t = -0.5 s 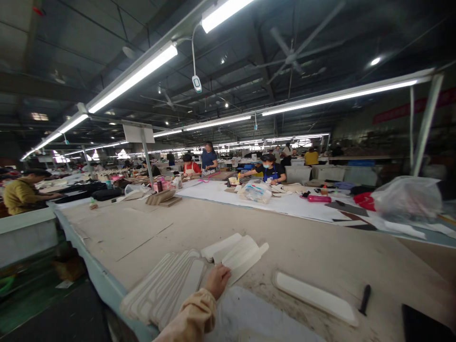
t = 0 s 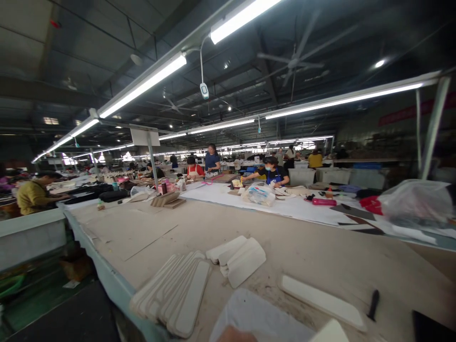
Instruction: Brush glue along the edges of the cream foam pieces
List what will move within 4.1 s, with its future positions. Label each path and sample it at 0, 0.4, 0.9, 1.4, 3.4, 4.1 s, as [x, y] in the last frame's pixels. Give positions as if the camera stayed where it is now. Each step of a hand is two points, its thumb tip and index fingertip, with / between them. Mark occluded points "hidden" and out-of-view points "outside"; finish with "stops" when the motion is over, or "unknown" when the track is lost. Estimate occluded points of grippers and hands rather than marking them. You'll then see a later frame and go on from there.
cream foam strip: [330, 333] outside outside outside outside outside
left hand: outside outside outside [253, 336]/[253, 323] outside outside

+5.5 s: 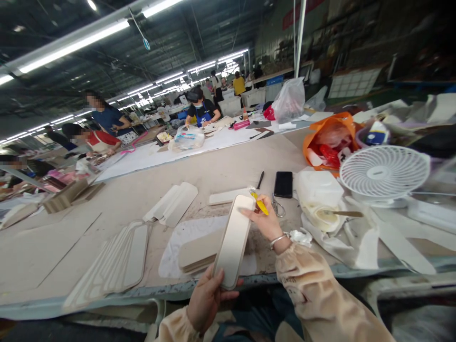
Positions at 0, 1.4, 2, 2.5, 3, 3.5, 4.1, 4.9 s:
yellow-handled glue brush: [259, 202] [265, 203] [263, 202] [264, 201] [269, 203] [271, 200] [260, 187] [255, 187]
cream foam strip: [234, 241] [240, 237] [240, 247] [241, 247] [245, 240] [233, 239] [229, 201] [235, 197]
taupe rounded backing panel: [234, 242] [240, 238] [240, 248] [240, 248] [245, 241] [234, 241] [229, 203] [235, 198]
left hand: [226, 269]/[226, 257] [228, 260]/[232, 259] [233, 261]/[231, 264] [234, 261]/[231, 264] [240, 273]/[237, 262] [217, 262]/[215, 256] [206, 202]/[202, 199] [216, 198]/[215, 192]
right hand: [243, 210]/[258, 202] [251, 205]/[266, 202] [248, 205]/[261, 202] [249, 206]/[262, 202] [252, 203]/[266, 200] [255, 201]/[269, 198] [247, 189]/[258, 187] [248, 191]/[250, 187]

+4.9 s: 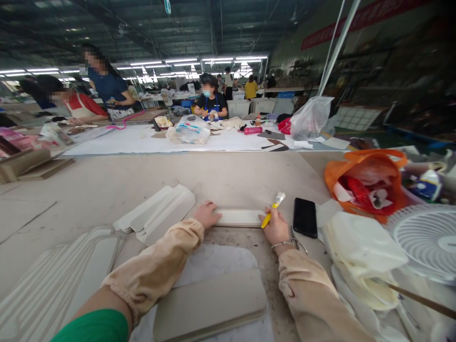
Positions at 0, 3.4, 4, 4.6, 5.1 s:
yellow-handled glue brush: [271, 213] [303, 310] [215, 310] [207, 312] [274, 296]
left hand: [219, 216]/[217, 207] [174, 314]/[169, 287] outside/[167, 284] outside/[165, 280] [172, 338]/[166, 280]
right hand: [261, 216]/[264, 212] [302, 303]/[291, 288] [210, 307]/[210, 303] [198, 310]/[199, 311] [267, 293]/[267, 291]

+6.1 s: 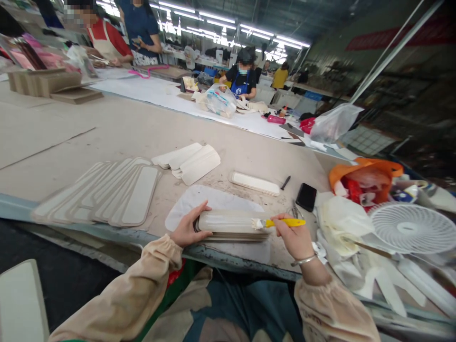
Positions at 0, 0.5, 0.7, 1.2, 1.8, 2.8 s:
yellow-handled glue brush: [279, 223] [262, 224] [216, 233] [278, 223] [223, 229] [232, 220]
right hand: [275, 218]/[272, 222] [259, 221]/[258, 222] [216, 234]/[217, 229] [273, 217]/[271, 222] [220, 226]/[215, 228] [230, 216]/[227, 220]

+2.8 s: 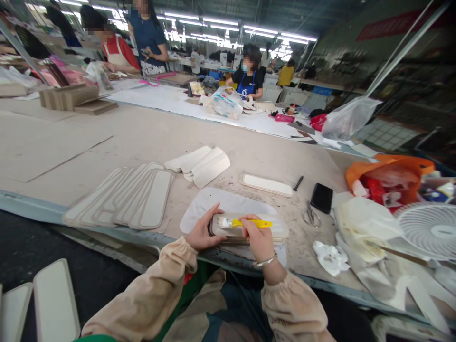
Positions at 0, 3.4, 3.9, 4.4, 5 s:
yellow-handled glue brush: [247, 223] hidden hidden hidden [325, 236]
cream foam strip: [212, 168] [212, 168] [213, 170] [220, 169] [285, 213]
left hand: [225, 238]/[220, 204] [194, 182]/[195, 178] [194, 181]/[192, 183] [199, 179]/[198, 182] [234, 206]/[226, 203]

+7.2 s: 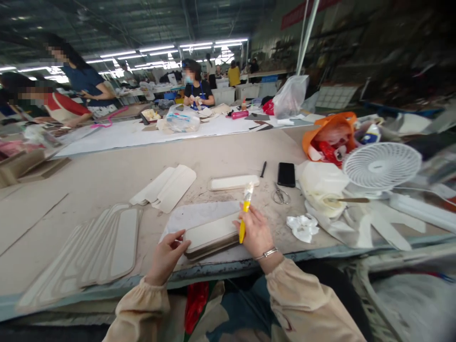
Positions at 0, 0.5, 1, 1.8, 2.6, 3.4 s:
yellow-handled glue brush: [244, 217] [244, 225] [258, 219] [293, 212] stops
cream foam strip: [213, 231] [214, 230] [218, 229] [243, 231] [245, 241] [244, 239]
taupe rounded backing panel: [213, 234] [213, 234] [222, 233] [256, 242] [266, 253] [263, 253]
left hand: [190, 240]/[185, 232] [190, 239]/[185, 232] [190, 240]/[185, 234] [213, 245]/[215, 235] [228, 266]/[223, 247] [228, 266]/[223, 249]
right hand: [236, 223]/[236, 221] [236, 233]/[238, 227] [251, 220]/[253, 217] [274, 208]/[286, 208] stops

